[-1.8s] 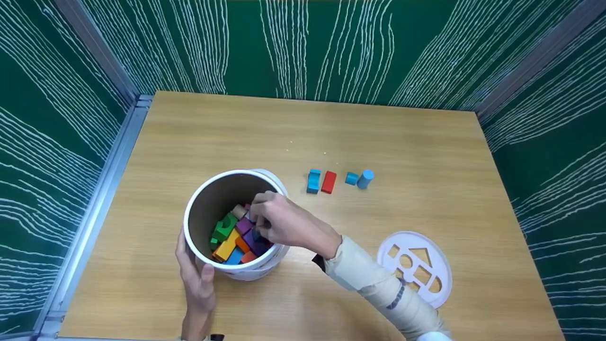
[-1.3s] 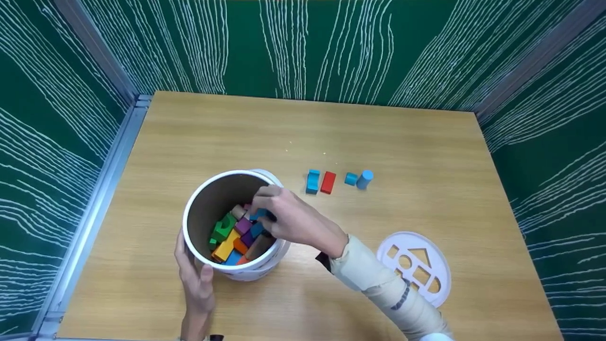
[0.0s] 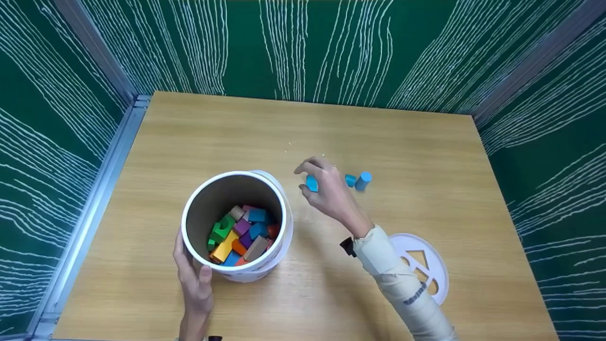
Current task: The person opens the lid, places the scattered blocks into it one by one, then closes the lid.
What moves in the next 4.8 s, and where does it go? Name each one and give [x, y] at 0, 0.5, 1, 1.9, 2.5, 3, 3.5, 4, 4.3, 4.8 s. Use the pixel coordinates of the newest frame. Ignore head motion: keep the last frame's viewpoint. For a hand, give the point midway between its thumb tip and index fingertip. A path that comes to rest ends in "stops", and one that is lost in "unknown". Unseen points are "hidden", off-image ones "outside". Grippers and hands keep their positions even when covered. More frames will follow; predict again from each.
blue arch block: [312, 183] [312, 183] [312, 186] [311, 182] [308, 188] [308, 186] [311, 181] [314, 177] [314, 173] [315, 168]
right hand: [310, 178] [319, 181] [321, 184] [319, 191] [317, 195] [319, 192] [322, 188] [327, 185] stops

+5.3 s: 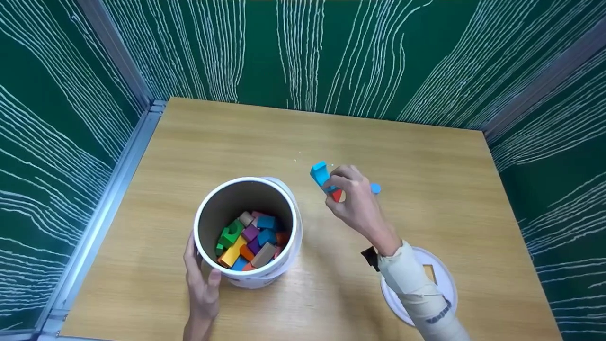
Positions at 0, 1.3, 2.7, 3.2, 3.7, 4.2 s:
blue arch block: [323, 176] [269, 206] [276, 249] stops
right hand: [337, 190] [286, 219] [291, 213] [334, 187] [345, 188] [343, 191]

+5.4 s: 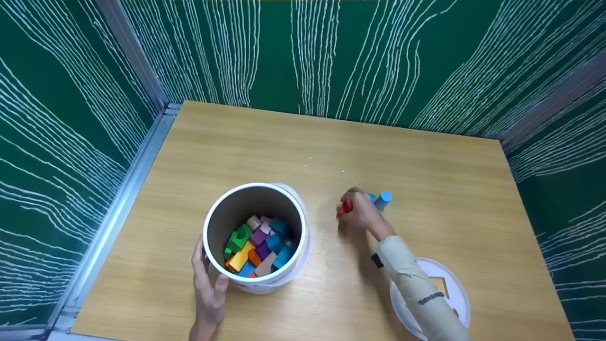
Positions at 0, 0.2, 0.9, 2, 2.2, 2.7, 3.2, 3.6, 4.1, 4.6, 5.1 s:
red rectangular block: [345, 207] [347, 207] [351, 204] [335, 206] [329, 208] [307, 215] [288, 225] [278, 232] [275, 235] [262, 234] [262, 234]
right hand: [353, 207] [356, 206] [357, 204] [341, 217] [335, 219] [314, 229] [295, 237] [285, 244] [283, 246] [291, 235] [330, 207]

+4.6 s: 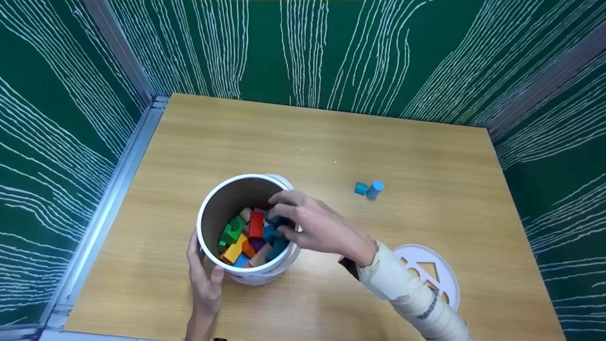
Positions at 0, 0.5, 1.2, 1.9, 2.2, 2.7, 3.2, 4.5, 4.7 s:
right hand: [287, 224] [324, 195] [355, 189] [380, 187] [381, 187] [383, 186] [387, 190] [394, 191] [393, 189]

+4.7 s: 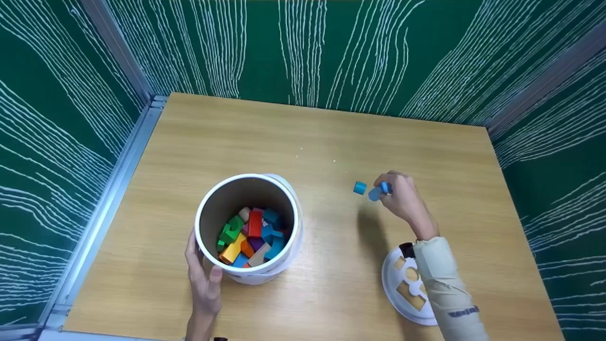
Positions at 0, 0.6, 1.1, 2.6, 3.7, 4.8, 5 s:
tall light blue cylinder block: [379, 191] [371, 186] [353, 185] [287, 213] [254, 261] stops
right hand: [392, 188] [382, 185] [366, 186] [298, 217] [281, 227] [326, 191] [334, 188]

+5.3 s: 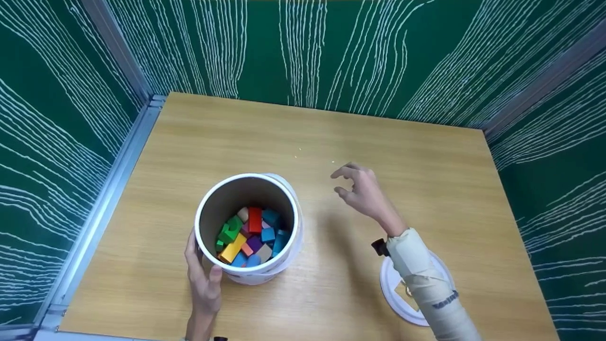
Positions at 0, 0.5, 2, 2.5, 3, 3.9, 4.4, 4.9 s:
right hand: [346, 182] [358, 180] [367, 193] [369, 197] [369, 197] [369, 188] [363, 185] [356, 188]

